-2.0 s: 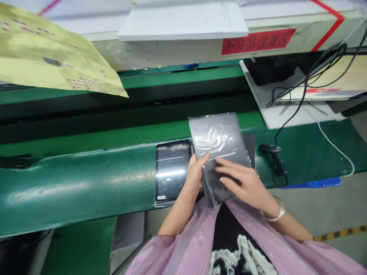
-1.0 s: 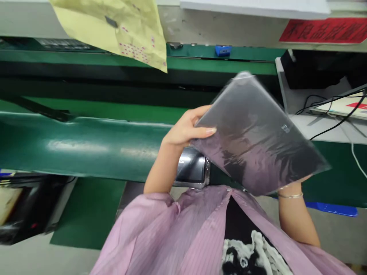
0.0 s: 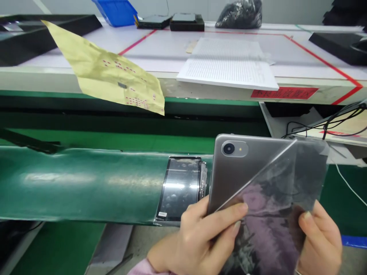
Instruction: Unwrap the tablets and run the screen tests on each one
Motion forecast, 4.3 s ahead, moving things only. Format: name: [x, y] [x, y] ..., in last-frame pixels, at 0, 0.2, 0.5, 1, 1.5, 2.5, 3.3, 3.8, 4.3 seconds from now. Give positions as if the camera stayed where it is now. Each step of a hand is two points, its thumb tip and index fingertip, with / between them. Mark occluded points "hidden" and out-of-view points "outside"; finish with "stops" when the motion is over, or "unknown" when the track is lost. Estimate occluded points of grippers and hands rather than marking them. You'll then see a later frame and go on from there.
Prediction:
grey tablet in plastic film: [267, 206] [274, 207] [277, 209] [256, 196] [252, 188] [265, 184] [260, 192] [291, 207] [300, 210]
tablet with white corner label: [180, 189] [180, 189] [180, 189] [183, 190] [178, 179] [257, 168] hidden hidden hidden
left hand: [230, 227]/[255, 210] [232, 235]/[256, 221] [232, 242]/[257, 227] [179, 189]/[165, 186] [157, 196]/[155, 195] [248, 187]/[253, 181] [241, 174]/[233, 162] [244, 203]/[242, 160] [234, 233]/[273, 228]
right hand: [298, 213]/[298, 187] [306, 219]/[303, 193] [309, 222]/[304, 197] [268, 187]/[270, 182] [264, 179]/[265, 175] [269, 182]/[265, 183] [282, 188]/[278, 180] [326, 215]/[319, 192] [334, 232]/[323, 203]

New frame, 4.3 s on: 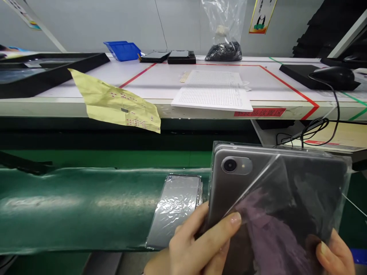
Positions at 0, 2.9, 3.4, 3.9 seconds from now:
grey tablet in plastic film: [275, 214] [212, 240] [206, 246] [224, 253]
left hand: [216, 236]/[235, 221] [176, 210]/[171, 203] [166, 214]/[170, 206] [180, 234]/[191, 221]
right hand: [313, 235]/[303, 209] [287, 262]/[294, 272] unknown

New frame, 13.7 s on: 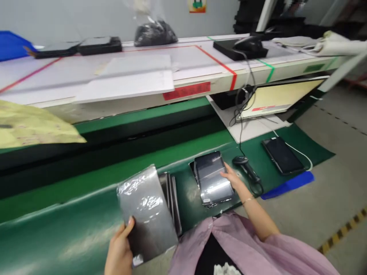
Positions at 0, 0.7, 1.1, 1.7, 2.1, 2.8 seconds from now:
grey tablet in plastic film: [147, 215] [203, 170] [208, 169] [227, 165] [232, 157] [229, 160]
tablet with two white labels: [213, 179] [220, 185] [217, 178] hidden hidden hidden
left hand: [132, 220]/[131, 220] [215, 177]/[217, 192] unknown
right hand: [221, 173]/[221, 162] [221, 173]/[220, 161] [223, 164]/[220, 160] [247, 154]/[243, 140] [263, 158]/[260, 141] [256, 158]/[253, 141]

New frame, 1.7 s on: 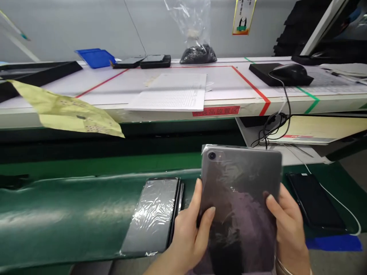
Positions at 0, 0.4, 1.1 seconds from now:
grey tablet in plastic film: [240, 208] [247, 206] [243, 206]
left hand: [207, 211]/[200, 181] [215, 234]/[230, 226] [199, 217]/[185, 182]
right hand: [266, 195]/[264, 174] [286, 209]/[286, 183] [276, 205]/[276, 181]

